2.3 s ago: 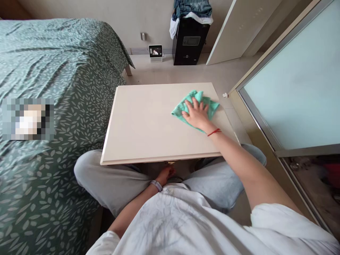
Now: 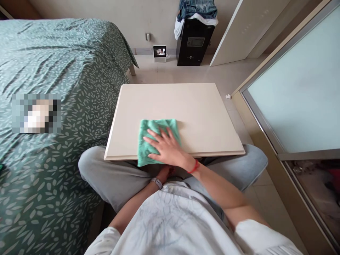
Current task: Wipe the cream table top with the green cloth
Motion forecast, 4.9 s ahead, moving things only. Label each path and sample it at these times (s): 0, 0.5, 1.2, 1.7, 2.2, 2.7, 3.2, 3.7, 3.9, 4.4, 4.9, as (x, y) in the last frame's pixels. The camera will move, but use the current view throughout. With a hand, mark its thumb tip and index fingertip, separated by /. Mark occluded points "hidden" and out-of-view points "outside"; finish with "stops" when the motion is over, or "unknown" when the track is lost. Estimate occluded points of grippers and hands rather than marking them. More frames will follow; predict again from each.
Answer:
green cleaning cloth: (158, 141) (224, 131) (192, 90) (126, 110) (180, 96) (205, 108) (123, 130) (171, 107) (211, 107) (176, 117) (128, 140)
right hand: (147, 155)/(143, 139) (214, 129)/(215, 119) (181, 86)/(186, 81) (117, 121)/(113, 112) (169, 99)/(168, 92) (193, 105)/(196, 98) (106, 138)/(106, 132) (159, 109)/(158, 99) (199, 103)/(200, 96) (162, 115)/(167, 105) (117, 149)/(108, 139)

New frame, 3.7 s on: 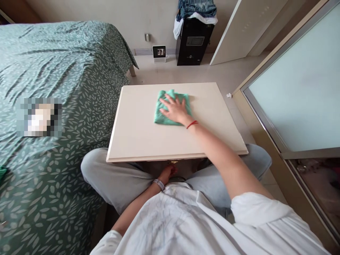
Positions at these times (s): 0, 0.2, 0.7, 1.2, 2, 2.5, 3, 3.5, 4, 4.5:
green cleaning cloth: (173, 108) (212, 107) (178, 118) (129, 141) (212, 137) (123, 146) (183, 144) (223, 114) (175, 91) (123, 116)
right hand: (160, 109)/(159, 100) (200, 103)/(201, 96) (164, 116)/(168, 106) (119, 151)/(110, 141) (197, 132)/(203, 122) (105, 156)/(105, 141) (169, 147)/(166, 134) (215, 110)/(218, 103) (163, 89)/(166, 82) (108, 123)/(108, 118)

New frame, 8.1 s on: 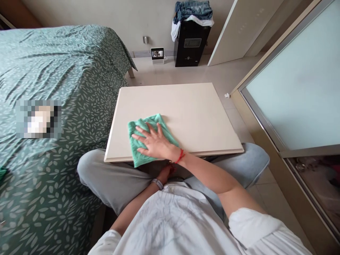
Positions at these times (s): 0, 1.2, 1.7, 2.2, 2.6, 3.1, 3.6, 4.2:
green cleaning cloth: (151, 140) (157, 142) (126, 145) (210, 143) (217, 115) (185, 92) (127, 115) (199, 101)
right hand: (138, 148)/(132, 136) (140, 151)/(139, 134) (113, 158)/(106, 145) (197, 147)/(194, 134) (208, 114)/(210, 104) (174, 91)/(177, 84) (114, 124)/(110, 115) (189, 103)/(188, 94)

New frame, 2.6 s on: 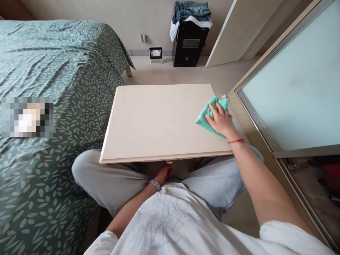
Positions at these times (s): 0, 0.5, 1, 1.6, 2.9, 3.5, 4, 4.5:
green cleaning cloth: (215, 116) (183, 93) (124, 115) (197, 102) (148, 121) (212, 121) (137, 119) (142, 126)
right hand: (205, 115)/(207, 105) (172, 92)/(175, 85) (110, 124)/(105, 115) (187, 103)/(186, 95) (134, 126)/(128, 115) (203, 113)/(206, 106) (120, 125)/(122, 110) (129, 132)/(123, 121)

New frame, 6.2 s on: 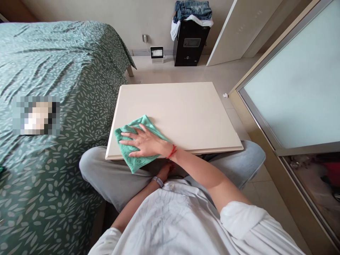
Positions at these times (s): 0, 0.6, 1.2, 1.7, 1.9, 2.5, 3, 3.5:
green cleaning cloth: (139, 143) (227, 130) (174, 136) (127, 134) (127, 117) (181, 92) (210, 101) (144, 111)
right hand: (129, 153)/(120, 142) (218, 122)/(220, 114) (157, 142)/(158, 126) (113, 142)/(106, 132) (114, 123)/(111, 113) (171, 90)/(172, 84) (203, 95)/(208, 92) (131, 115)/(132, 103)

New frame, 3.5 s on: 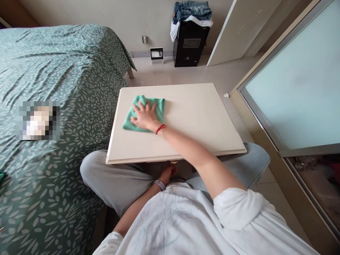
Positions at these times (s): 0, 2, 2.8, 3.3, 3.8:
green cleaning cloth: (144, 114) (123, 145) (214, 121) (161, 128) (135, 140)
right hand: (132, 118)/(133, 106) (111, 155)/(103, 147) (203, 116)/(205, 109) (146, 130)/(149, 118) (124, 147)/(117, 137)

